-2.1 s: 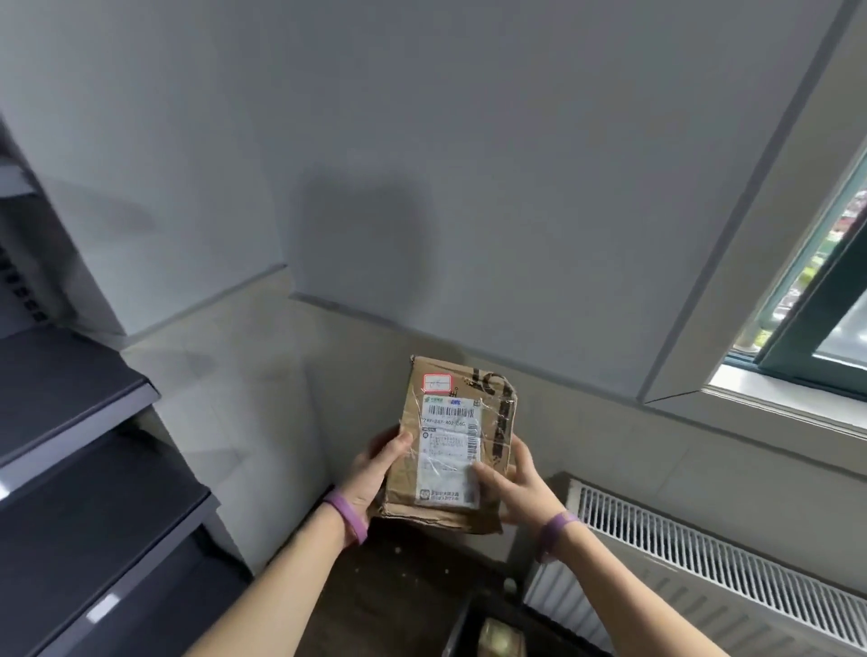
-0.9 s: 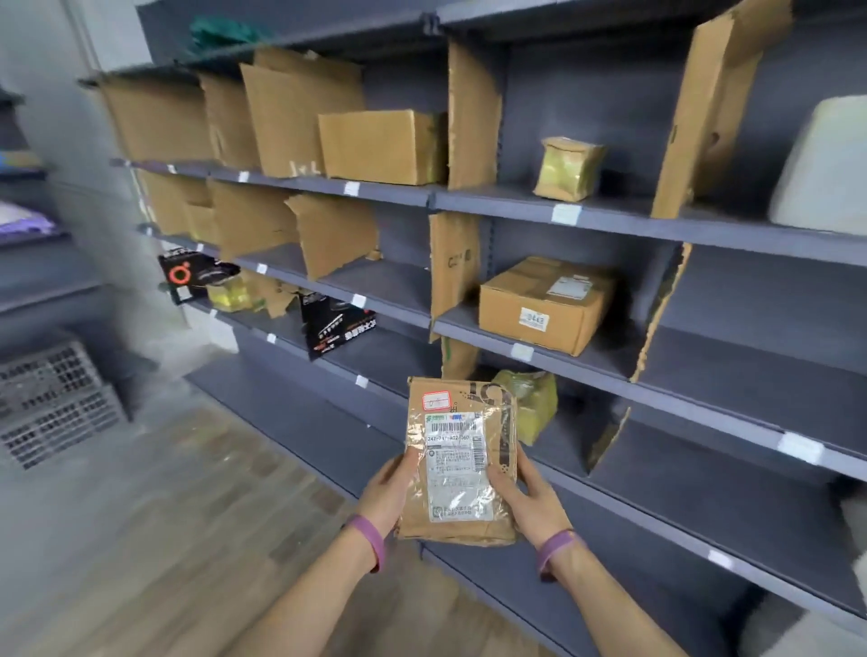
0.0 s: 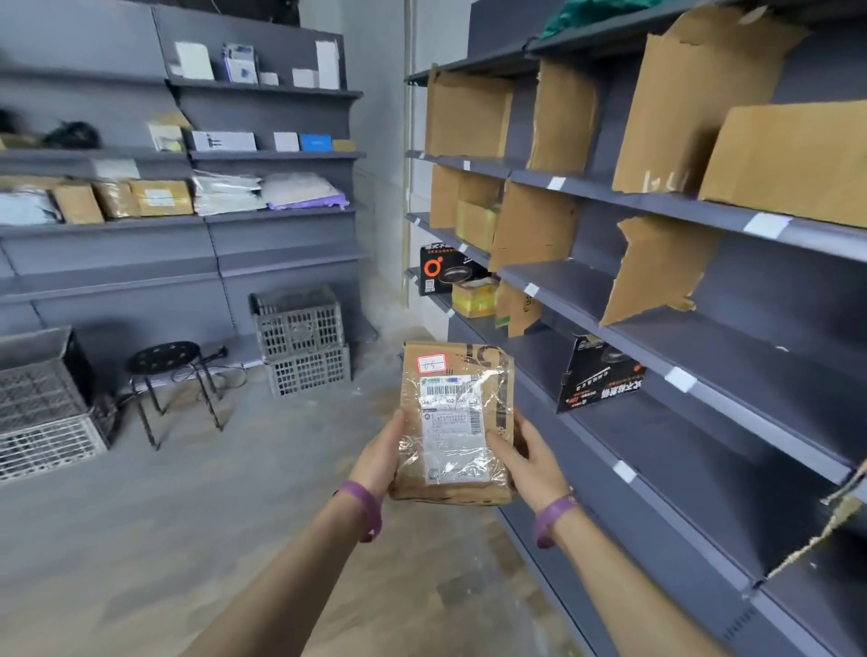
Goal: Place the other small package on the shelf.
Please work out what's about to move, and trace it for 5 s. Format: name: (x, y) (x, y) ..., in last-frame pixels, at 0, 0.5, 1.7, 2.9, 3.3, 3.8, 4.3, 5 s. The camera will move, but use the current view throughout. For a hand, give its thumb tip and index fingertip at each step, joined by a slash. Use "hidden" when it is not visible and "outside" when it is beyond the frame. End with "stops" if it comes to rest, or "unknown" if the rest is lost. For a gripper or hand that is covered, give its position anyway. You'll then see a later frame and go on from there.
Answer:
brown cardboard box with white label and yellow tape: (454, 424) (455, 313) (425, 237) (473, 221) (471, 222) (475, 159) (502, 148) (511, 152)
left hand: (407, 403)/(419, 419) (423, 295)/(436, 308) (397, 209)/(405, 222) (434, 182)/(446, 200) (433, 184)/(444, 197) (417, 151)/(429, 151) (449, 137)/(454, 125) (454, 163)/(461, 145)
right hand: (486, 433)/(496, 404) (478, 300)/(482, 290) (423, 222)/(432, 217) (450, 202)/(461, 199) (439, 196)/(456, 197) (428, 148)/(446, 143) (460, 135)/(472, 120) (466, 168)/(472, 151)

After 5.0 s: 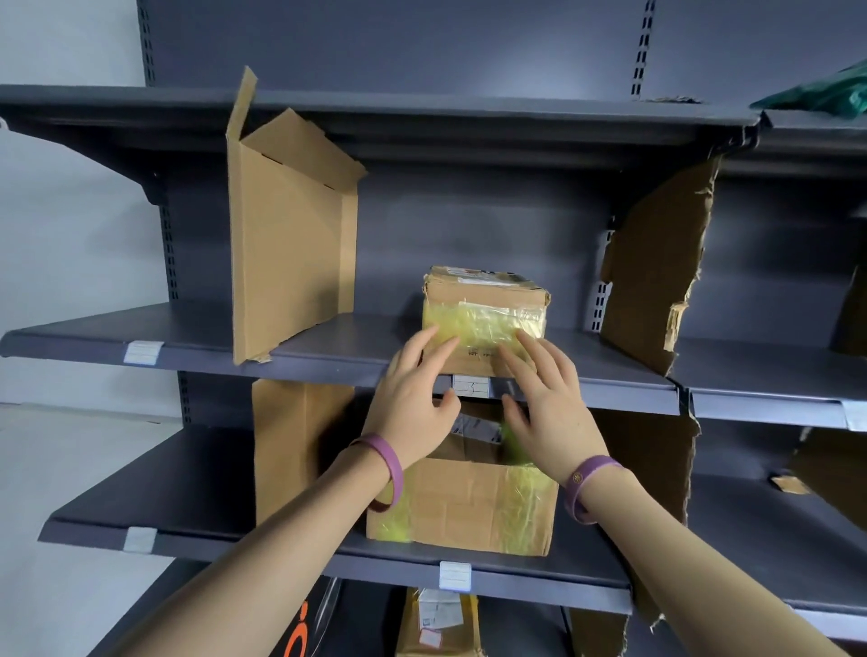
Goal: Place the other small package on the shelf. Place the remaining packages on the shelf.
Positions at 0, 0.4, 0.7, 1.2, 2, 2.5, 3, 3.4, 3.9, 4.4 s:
left hand: (450, 387)/(459, 334) (449, 393)/(452, 333) (501, 395)/(504, 335) outside unknown
right hand: (506, 396)/(503, 348) (492, 385)/(497, 332) (524, 406)/(532, 348) outside unknown

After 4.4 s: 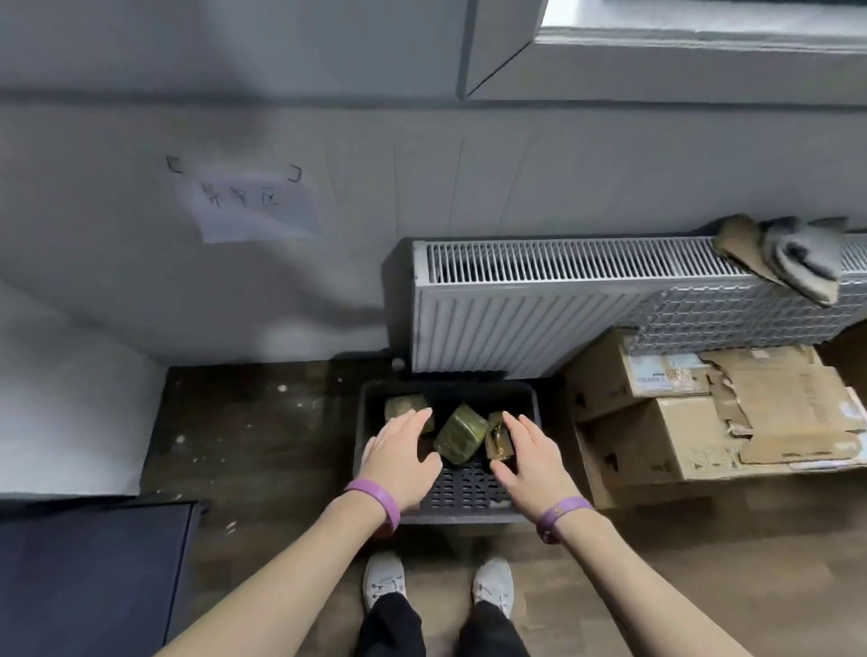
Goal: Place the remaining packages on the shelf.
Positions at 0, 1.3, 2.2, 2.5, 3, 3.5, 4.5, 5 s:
small flat package wrapped in yellow tape: (461, 433) (476, 436) (490, 365) (488, 311) (465, 273) (420, 227) (381, 256) (186, 290)
left hand: (435, 447)/(429, 402) (468, 441)/(458, 423) (456, 405)/(455, 394) (463, 373)/(447, 324) (426, 248)/(421, 265) (356, 208)/(340, 194) (319, 268)/(290, 282) (108, 348)/(62, 313)
right hand: (493, 456)/(506, 409) (487, 450)/(498, 438) (534, 379)/(531, 352) (521, 331)/(546, 305) (513, 299)/(527, 257) (477, 255)/(494, 197) (406, 279)/(418, 222) (220, 291)/(226, 216)

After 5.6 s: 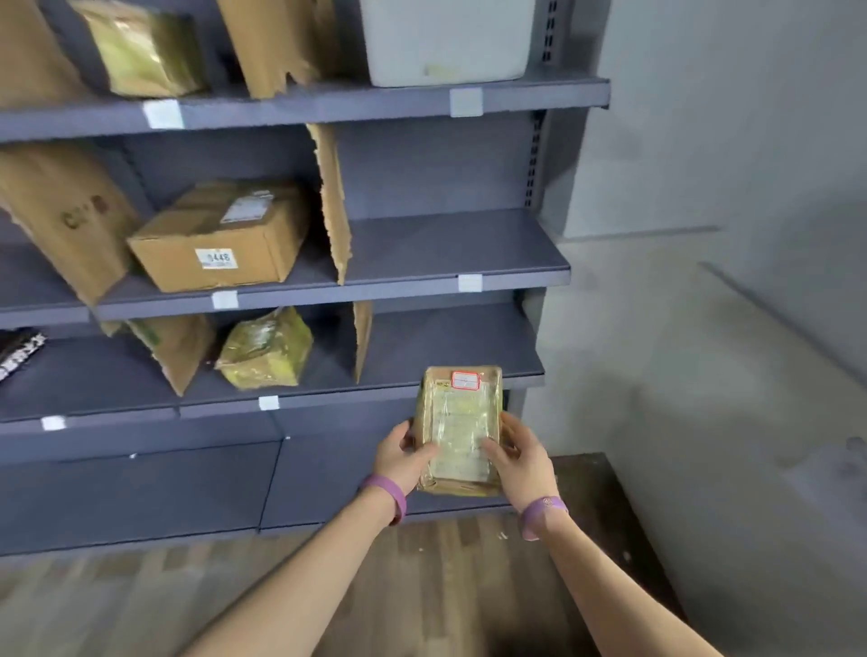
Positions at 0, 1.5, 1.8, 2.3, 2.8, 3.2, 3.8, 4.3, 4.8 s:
small flat package wrapped in yellow tape: (459, 428) outside outside outside outside outside outside outside outside
left hand: (437, 445)/(433, 428) outside outside outside outside outside outside outside outside
right hand: (481, 437)/(490, 413) outside outside outside outside outside outside outside outside

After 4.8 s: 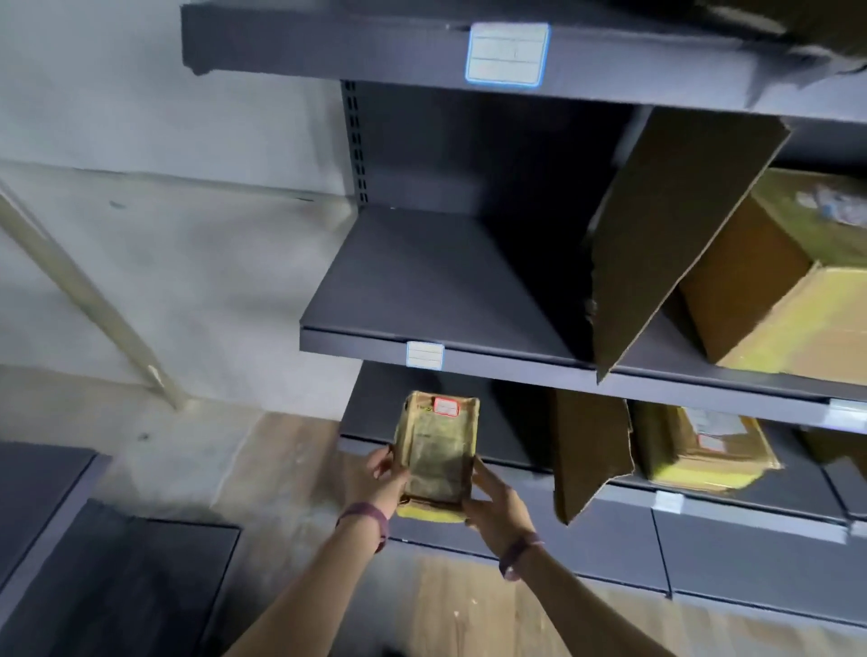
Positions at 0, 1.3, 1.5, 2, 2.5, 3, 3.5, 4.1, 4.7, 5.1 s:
small flat package wrapped in yellow tape: (436, 455) (445, 423) (443, 415) (440, 408) (445, 402) (445, 402) hidden hidden hidden hidden
left hand: (409, 472)/(409, 461) (412, 468)/(423, 436) (416, 464)/(423, 425) (417, 449)/(422, 410) (476, 508)/(473, 472) outside unknown
right hand: (455, 497)/(458, 454) (480, 488)/(464, 448) (472, 476)/(461, 434) (472, 459)/(462, 419) (495, 523)/(505, 485) outside unknown

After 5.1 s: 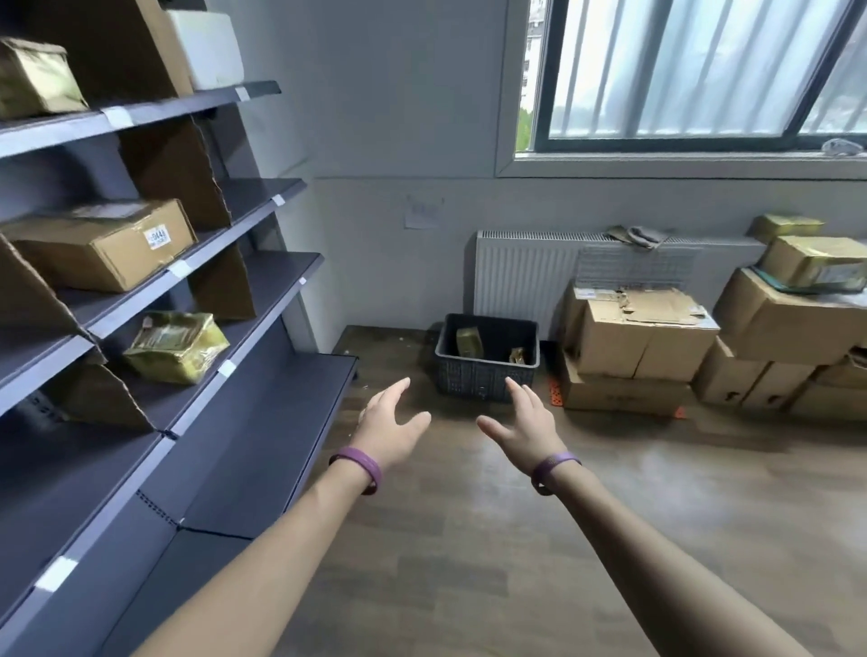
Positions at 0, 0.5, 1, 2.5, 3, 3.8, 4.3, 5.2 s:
small narrow taped carton with shipping label: (469, 341) (469, 341) (469, 341) (469, 341) (468, 336) (467, 274) (460, 195) (464, 171)
left hand: (426, 413)/(409, 378) (450, 300)/(441, 287) (474, 252)/(468, 245) (457, 274)/(453, 276) (463, 332)/(456, 327) (460, 261)/(457, 260) (462, 188)/(466, 185) (458, 177)/(464, 149)
right hand: (479, 415)/(508, 377) (485, 315)/(506, 300) (502, 265)/(517, 256) (475, 281)/(482, 281) (474, 334)/(481, 332) (469, 259)/(476, 257) (475, 189)/(473, 193) (482, 166)/(479, 168)

